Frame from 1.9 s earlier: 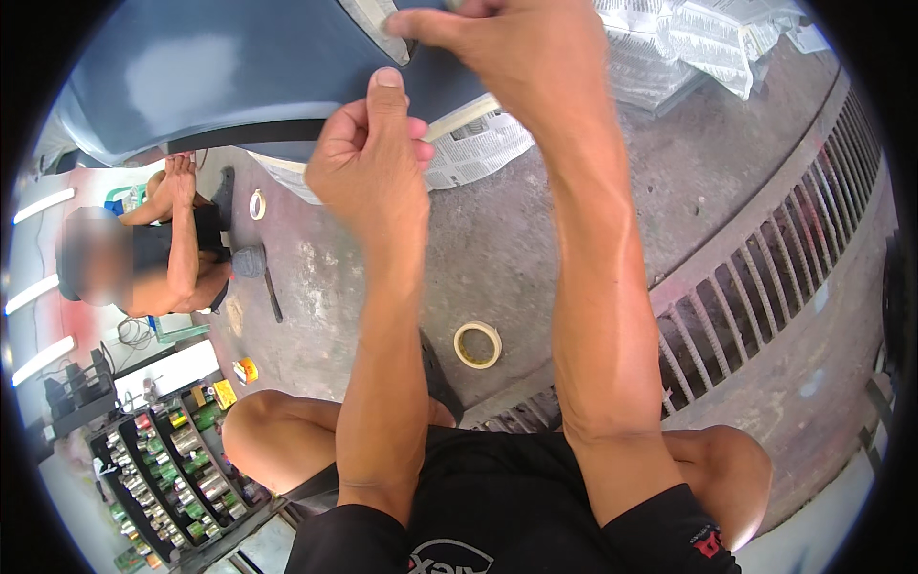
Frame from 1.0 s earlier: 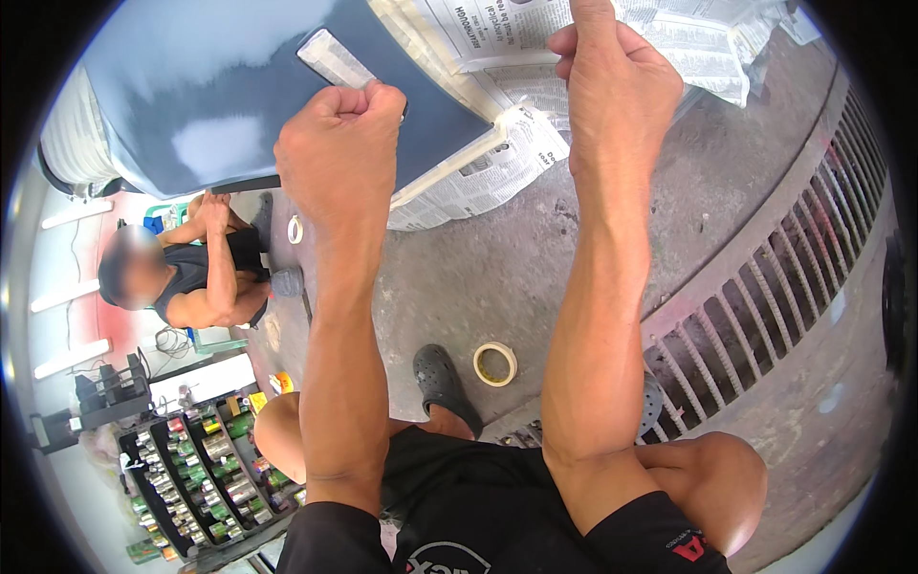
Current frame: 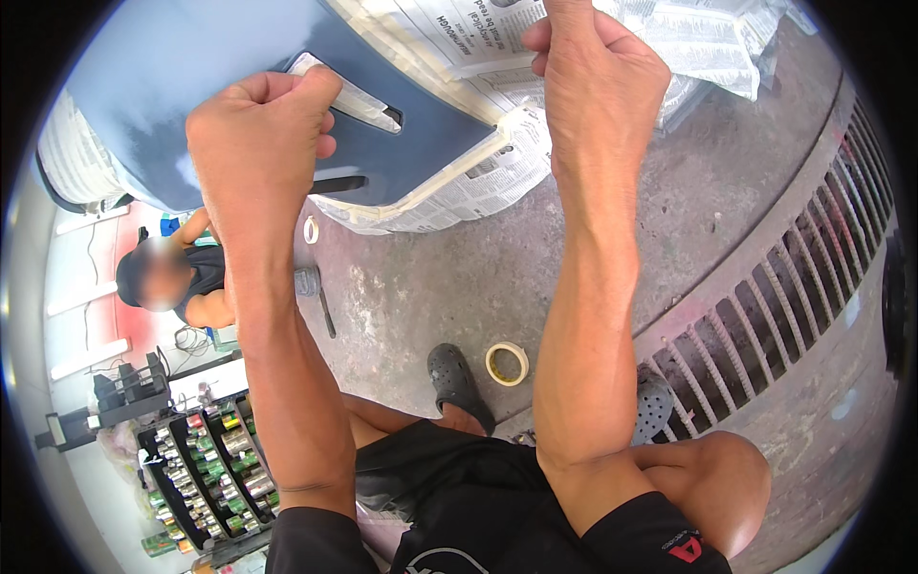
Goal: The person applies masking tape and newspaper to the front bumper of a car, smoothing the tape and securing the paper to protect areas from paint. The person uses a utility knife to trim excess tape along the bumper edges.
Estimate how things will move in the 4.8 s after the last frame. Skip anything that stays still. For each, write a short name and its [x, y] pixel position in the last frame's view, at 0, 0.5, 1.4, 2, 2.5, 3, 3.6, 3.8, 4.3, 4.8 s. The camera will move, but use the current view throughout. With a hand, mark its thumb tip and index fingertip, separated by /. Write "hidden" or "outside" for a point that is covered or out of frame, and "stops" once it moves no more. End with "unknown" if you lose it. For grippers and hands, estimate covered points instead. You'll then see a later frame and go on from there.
roll of cream masking tape: [506, 364] [506, 364] [506, 364] [506, 362] [464, 265] [446, 230] [479, 245] [491, 330] [497, 343] [497, 343]
short strip of masking tape: hidden hidden hidden hidden hidden hidden hidden [529, 137] [445, 150] [435, 146]
left hand: [327, 76]/[316, 102] [303, 72]/[308, 104] [338, 80]/[363, 133] [523, 380]/[506, 370] [480, 281]/[482, 268] [463, 248]/[469, 236] [490, 253]/[490, 246] [519, 320]/[512, 294] [456, 183]/[452, 167] [427, 154]/[436, 141]
right hand: outside/[529, 47] outside/[523, 58] outside/[515, 78] [383, 121]/[448, 144] [472, 213]/[496, 196] [464, 204]/[467, 200] [522, 162]/[521, 159] [509, 151]/[513, 150] [449, 151]/[460, 139] [453, 148]/[456, 143]

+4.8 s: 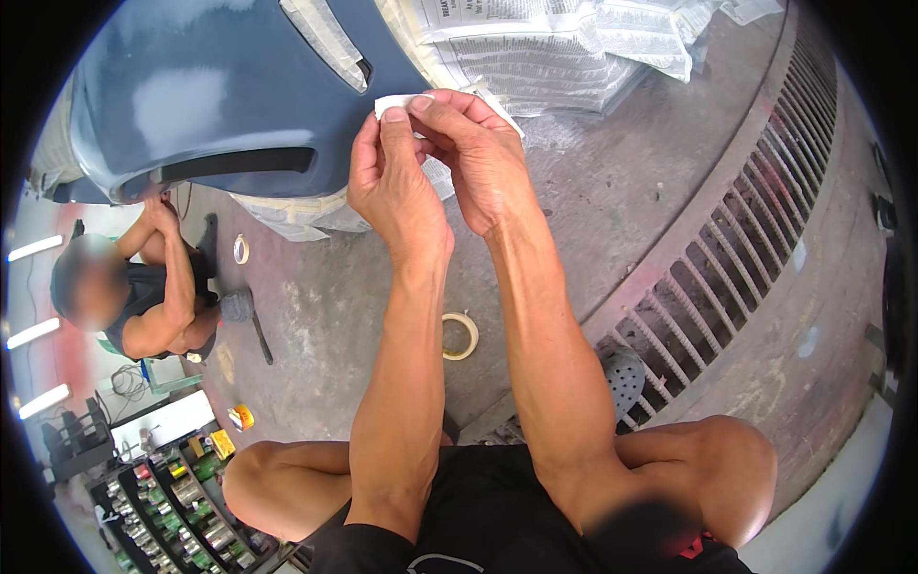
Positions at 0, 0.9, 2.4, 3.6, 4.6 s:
short strip of masking tape: [399, 105] [374, 120] [373, 84] stops
left hand: [392, 111]/[396, 106] [381, 128]/[375, 131] [365, 80]/[363, 85] [371, 84]/[374, 99] [382, 83]/[379, 93]
right hand: [421, 102]/[421, 101] [378, 111]/[380, 108] [396, 54]/[402, 57] [368, 49]/[404, 57] [383, 63]/[404, 69]

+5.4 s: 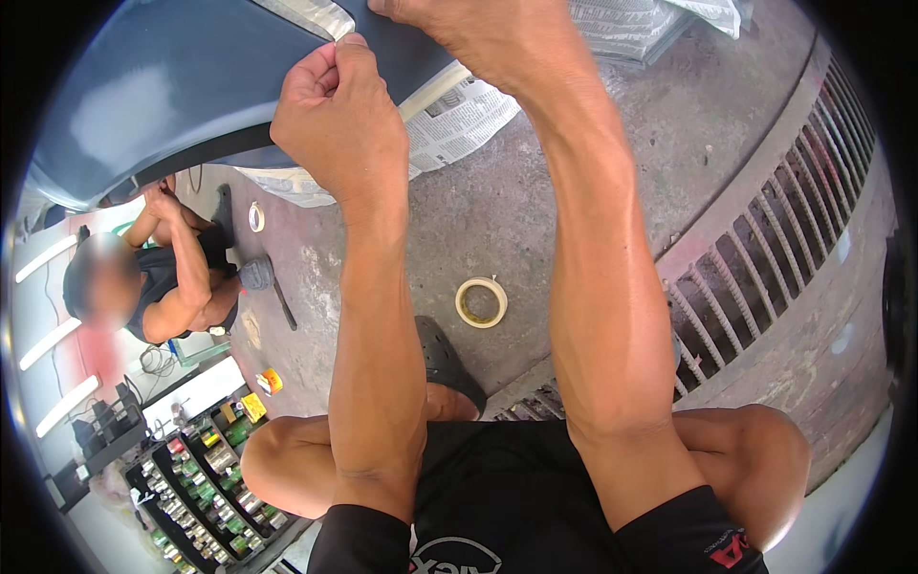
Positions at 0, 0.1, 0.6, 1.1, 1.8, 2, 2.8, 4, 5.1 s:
left hand: [353, 37]/[356, 49] [357, 34]/[359, 47] [348, 33]/[361, 45] [356, 29]/[370, 49] [353, 18]/[369, 43] [352, 16]/[372, 42] [364, 41]/[371, 52] [352, 31]/[346, 47] [370, 114]/[365, 100]
right hand: outside/[415, 5] outside/[410, 4] outside outside outside outside [356, 8]/[408, 14] outside/[414, 0] [366, 23]/[410, 26]

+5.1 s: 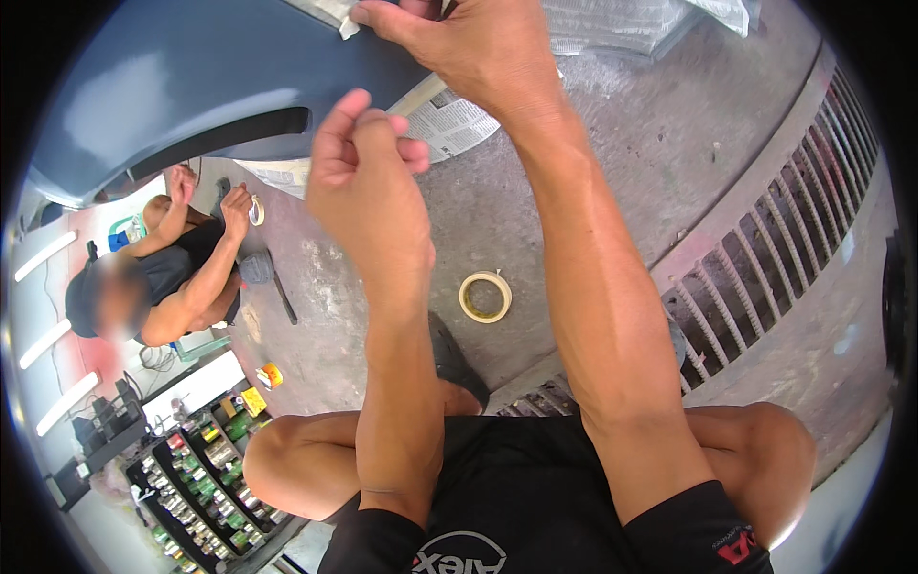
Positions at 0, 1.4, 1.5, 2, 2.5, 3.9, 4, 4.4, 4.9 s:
left hand: [374, 111]/[369, 96] [497, 83]/[407, 15] [503, 84]/[411, 17] [491, 96]/[417, 21] [444, 70]/[453, 67] [372, 17]/[415, 16] [371, 18]/[413, 17] [366, 18]/[410, 12] [373, 19]/[415, 18]
right hand: [370, 15]/[417, 20] [393, 9]/[357, 19] [389, 7]/[359, 14] outside/[366, 3] outside [362, 17]/[350, 5] [356, 20]/[346, 7] [356, 22]/outside [382, 4]/outside

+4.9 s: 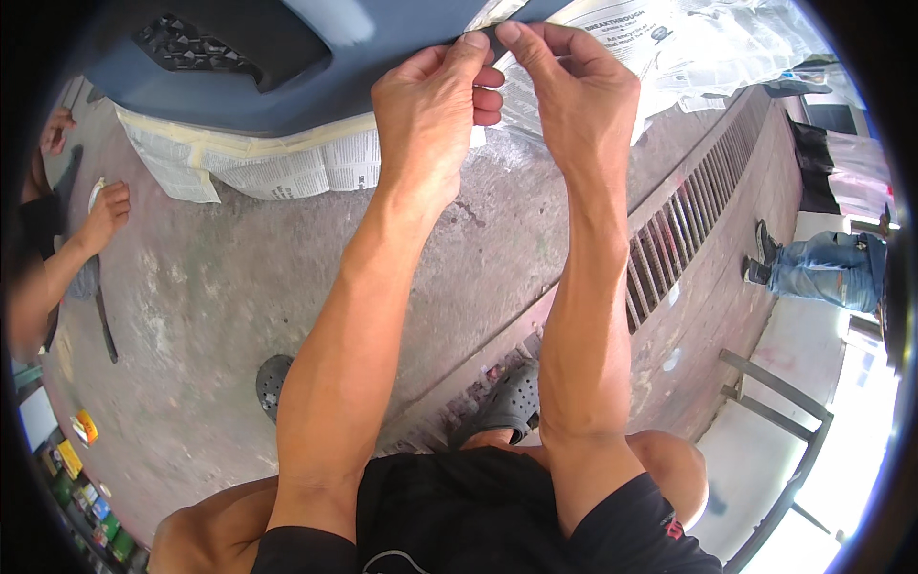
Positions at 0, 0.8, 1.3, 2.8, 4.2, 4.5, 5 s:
roll of cream masking tape: [357, 342] [357, 342] [357, 342] [357, 342] [357, 342] [360, 339] [348, 239]
left hand: [479, 36]/[492, 58] [455, 47]/[421, 68] [446, 32]/[415, 50] [480, 52]/[461, 90] [414, 60]/[378, 83] [373, 350]/[351, 339] [357, 261]/[358, 255]
right hand: [503, 34]/[516, 41] [603, 38]/[570, 52] [663, 55]/[628, 54] [626, 59]/[592, 59] [543, 45]/[510, 65] [471, 67]/[458, 83] [410, 166]/[405, 161]

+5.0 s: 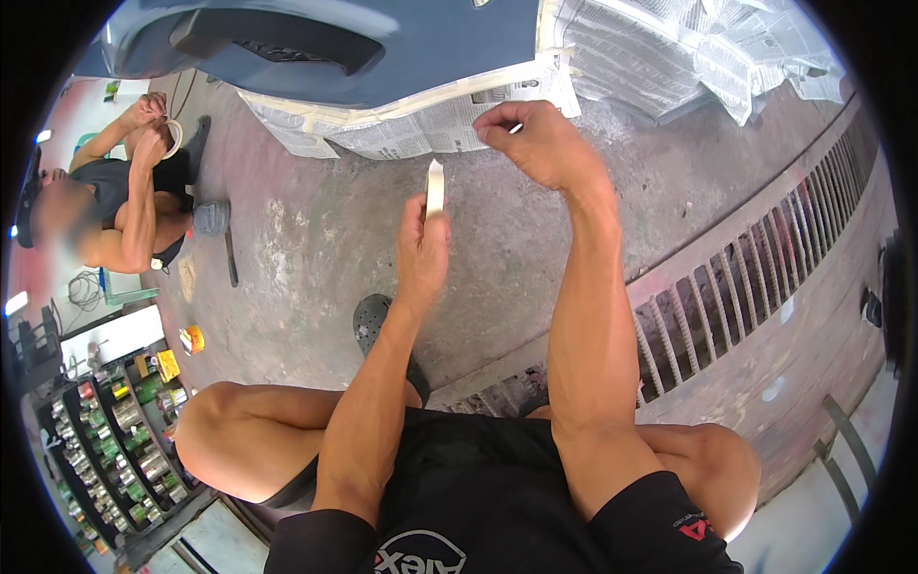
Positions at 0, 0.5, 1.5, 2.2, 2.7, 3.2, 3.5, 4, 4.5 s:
roll of cream masking tape: [435, 194] [430, 182] [426, 221] [453, 284] stops
tiny scrap of masking tape: hidden hidden [485, 98] [486, 59] [468, 60] [475, 71] [488, 64] hidden hidden
left hand: [442, 214]/[446, 209] [428, 201]/[433, 204] [465, 212]/[460, 202] [484, 70]/[478, 72] [466, 66]/[464, 69] [472, 74]/[470, 78] [483, 69]/[480, 70] [478, 77]/[479, 64] [466, 54]/[472, 50]
right hand: [481, 129]/[483, 126] [443, 155]/[444, 150] [487, 98]/[475, 101] [512, 72]/[483, 63] [496, 64]/[483, 54] [484, 74]/[484, 71] [494, 61]/[499, 64] [507, 14]/[508, 7] [501, 14]/[502, 2]

